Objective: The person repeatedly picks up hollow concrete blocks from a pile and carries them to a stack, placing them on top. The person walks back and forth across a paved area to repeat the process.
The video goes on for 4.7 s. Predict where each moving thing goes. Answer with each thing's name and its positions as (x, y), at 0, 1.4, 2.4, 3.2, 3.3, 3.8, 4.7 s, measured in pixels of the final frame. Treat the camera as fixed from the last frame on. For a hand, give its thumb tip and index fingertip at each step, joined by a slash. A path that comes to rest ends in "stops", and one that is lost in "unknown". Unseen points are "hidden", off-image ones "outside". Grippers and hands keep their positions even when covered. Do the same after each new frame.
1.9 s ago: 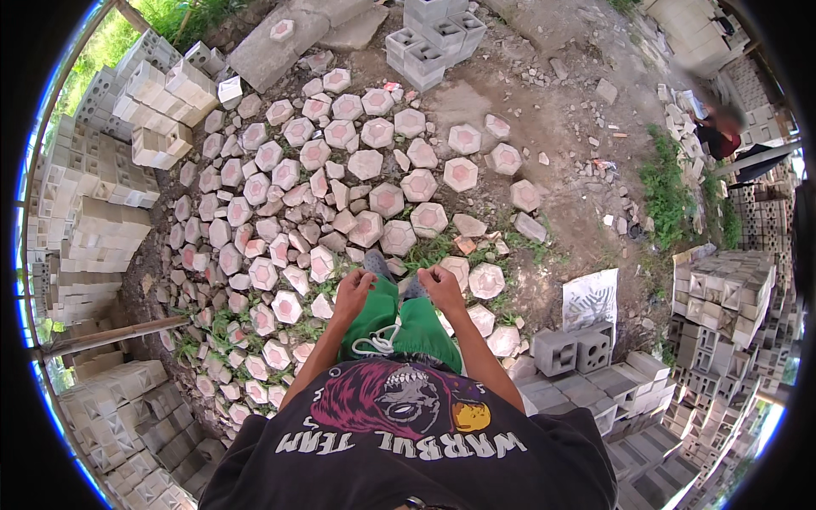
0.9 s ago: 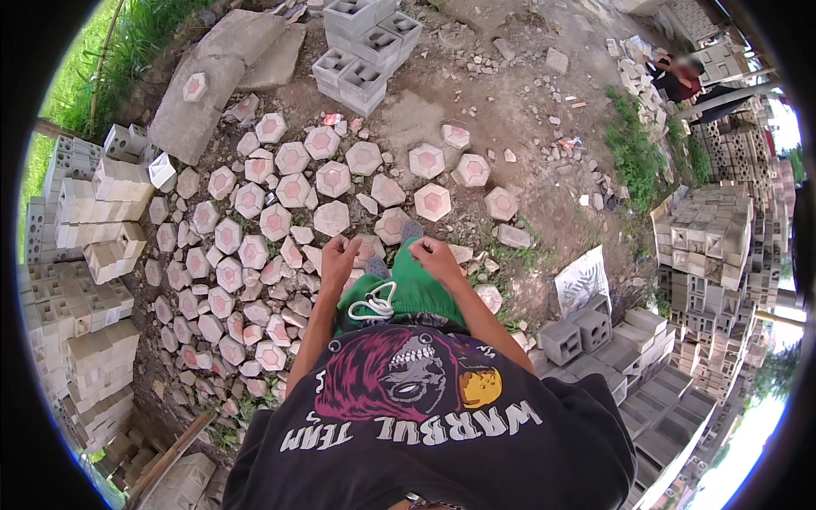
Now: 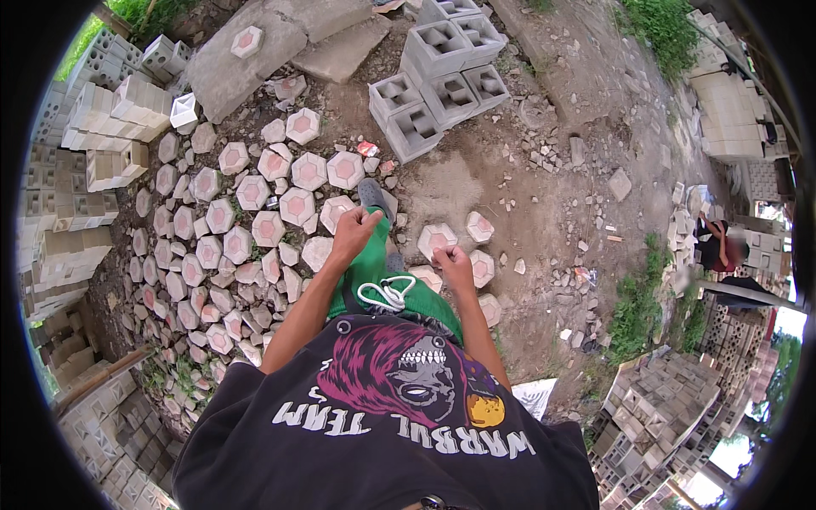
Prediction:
gray hollow concrete block: (413, 131) (413, 131) (417, 133) (422, 163) (425, 161) (358, 142) (242, 181)
left hand: (380, 215)/(365, 228) (352, 135)/(365, 141) (403, 139)/(390, 139) (407, 180)/(405, 190) (397, 186)/(407, 187) (311, 181)/(328, 157) (219, 246)/(224, 221)
right hand: (437, 248)/(438, 254) (451, 129)/(455, 133) (436, 145)/(440, 144) (450, 161)/(449, 161) (455, 159)/(455, 159) (394, 112)/(395, 119) (221, 155)/(231, 174)

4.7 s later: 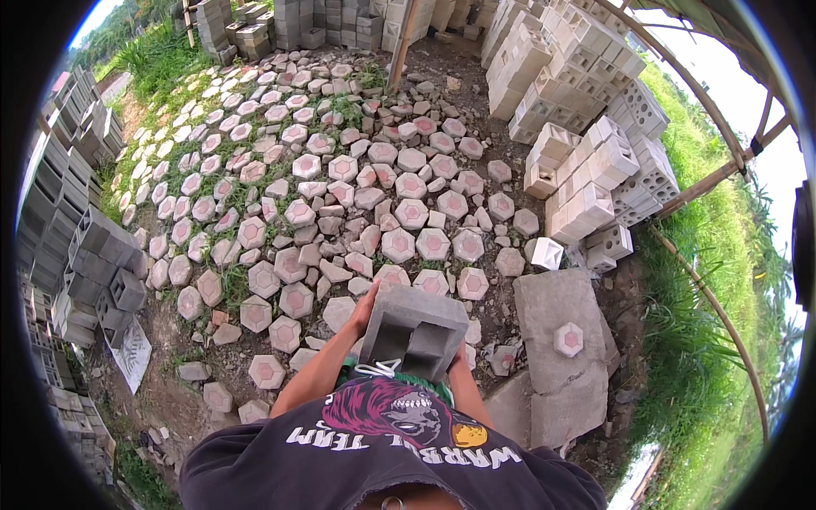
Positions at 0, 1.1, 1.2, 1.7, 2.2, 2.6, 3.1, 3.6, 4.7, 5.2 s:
gray hollow concrete block: (413, 333) (398, 229) (381, 218) (344, 198) (310, 168) (288, 117) (286, 90) (276, 70) (257, 44) (286, 32)
left hand: (374, 281)/(395, 292) (349, 184)/(371, 195) (333, 176)/(356, 186) (288, 169)/(311, 171) (261, 154)/(280, 152) (248, 108)/(263, 107) (247, 82)/(259, 84) (245, 54)/(255, 61) (236, 37)/(245, 38) (273, 16)/(278, 23)
right hand: (455, 317)/(434, 314) (430, 205)/(416, 208) (417, 195)/(404, 199) (377, 169)/(364, 181) (337, 135)/(327, 154) (311, 90)/(302, 106) (307, 72)/(299, 80) (295, 58)/(289, 63) (275, 33)/(270, 38) (301, 25)/(296, 30)

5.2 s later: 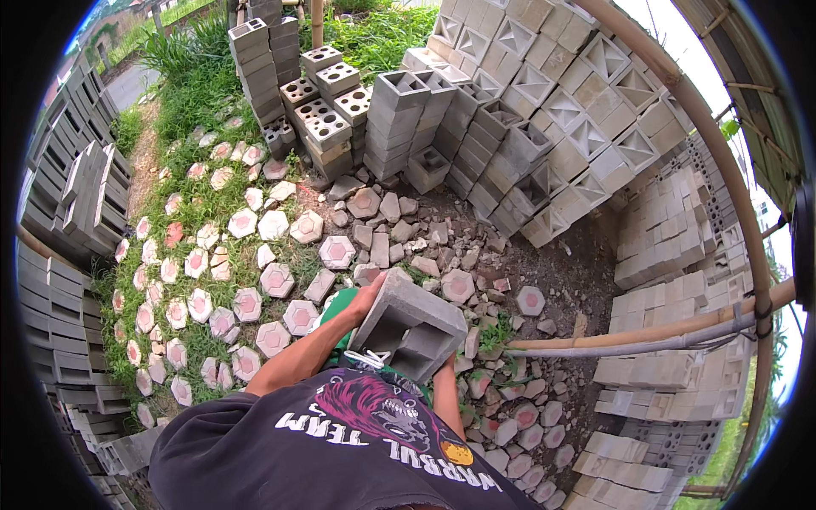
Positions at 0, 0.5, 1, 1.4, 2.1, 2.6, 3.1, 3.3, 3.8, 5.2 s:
gray hollow concrete block: (408, 328) (475, 290) (488, 206) (459, 190) (455, 183) (438, 177) (432, 178) (432, 175) (431, 177) (435, 161)
left hand: (382, 274)/(393, 291) (469, 231)/(467, 255) (447, 159)/(459, 179) (408, 189)/(421, 186) (422, 181)/(428, 185) (410, 175)/(417, 179) (408, 179)/(412, 181) (416, 174)/(416, 180) (424, 183)/(417, 185) (443, 235)/(447, 244)
right hand: (444, 323)/(428, 320) (494, 297)/(480, 295) (514, 199)/(501, 204) (470, 165)/(464, 178) (467, 167)/(458, 182) (448, 162)/(446, 171) (443, 163)/(445, 168) (447, 168)/(451, 170) (442, 178)/(442, 187) (448, 228)/(451, 232)

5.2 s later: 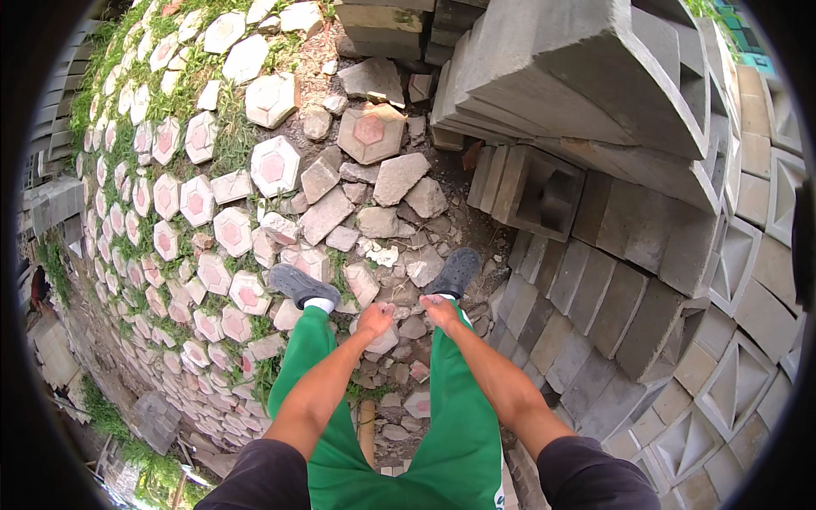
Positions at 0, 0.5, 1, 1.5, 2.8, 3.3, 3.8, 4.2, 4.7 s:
left hand: (394, 304)/(389, 316) (260, 290)/(282, 306) (224, 398)/(228, 399) (168, 364)/(173, 360) (51, 318)/(57, 320) (64, 344)/(67, 342) (68, 353)/(69, 350) (65, 350)/(69, 352) (71, 376)/(74, 379)
right hand: (420, 296)/(424, 298) (300, 288)/(318, 292) (211, 363)/(230, 362) (130, 294)/(139, 290) (45, 301)/(50, 299) (62, 333)/(67, 330) (64, 348)/(68, 345) (67, 348)/(70, 345) (74, 368)/(76, 366)

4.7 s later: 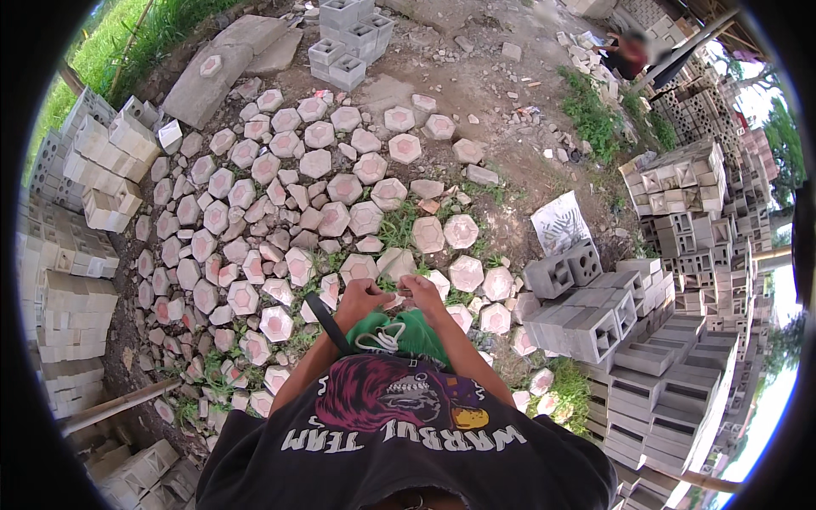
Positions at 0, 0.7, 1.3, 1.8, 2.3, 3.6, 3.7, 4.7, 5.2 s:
left hand: (393, 299)/(379, 302) (377, 213)/(368, 222) (403, 151)/(410, 163) (394, 103)/(397, 113) (359, 64)/(362, 72) (355, 33)/(356, 40) (354, 33)/(355, 40) (348, 6)/(348, 13) (355, 19)/(357, 25)
right hand: (407, 278)/(402, 282) (379, 195)/(377, 203) (420, 146)/(415, 155) (411, 108)/(406, 115) (375, 73)/(372, 81) (371, 36)/(370, 43) (371, 35)/(369, 43) (358, 11)/(357, 17) (376, 24)/(379, 30)

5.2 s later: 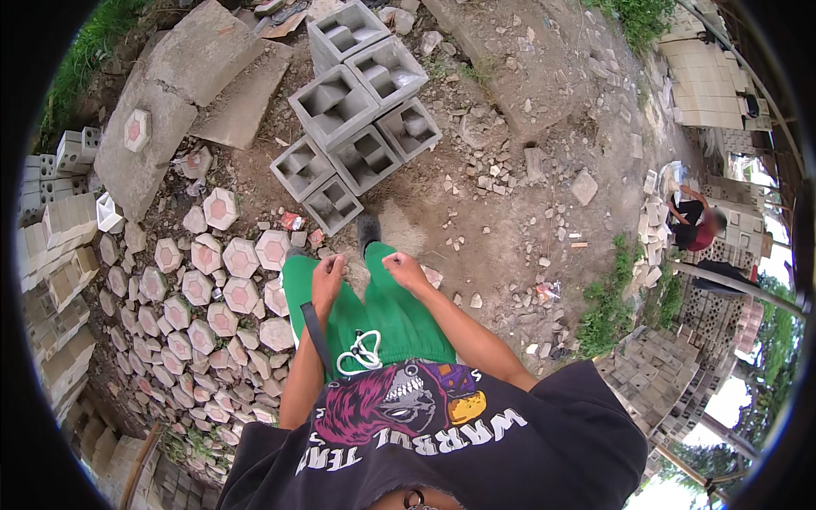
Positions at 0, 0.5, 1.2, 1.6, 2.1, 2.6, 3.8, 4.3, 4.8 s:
gray hollow concrete block: (333, 205) (333, 205) (338, 208) (337, 211) (332, 266) (252, 322) (127, 373) (119, 378) (120, 420)
left hand: (339, 258)/(342, 259) (338, 260)/(338, 267) (326, 215)/(320, 215) (324, 220)/(317, 218) (299, 286)/(319, 280) (221, 329)/(237, 304) (136, 415)/(130, 388) (125, 420)/(121, 397) (135, 454)/(127, 434)
right hand: (383, 262)/(386, 263) (384, 252)/(391, 254) (359, 210)/(370, 203) (362, 217)/(366, 213) (375, 269)/(378, 264) (300, 305)/(302, 291) (99, 338)/(117, 347) (98, 344)/(109, 351) (92, 402)/(112, 412)

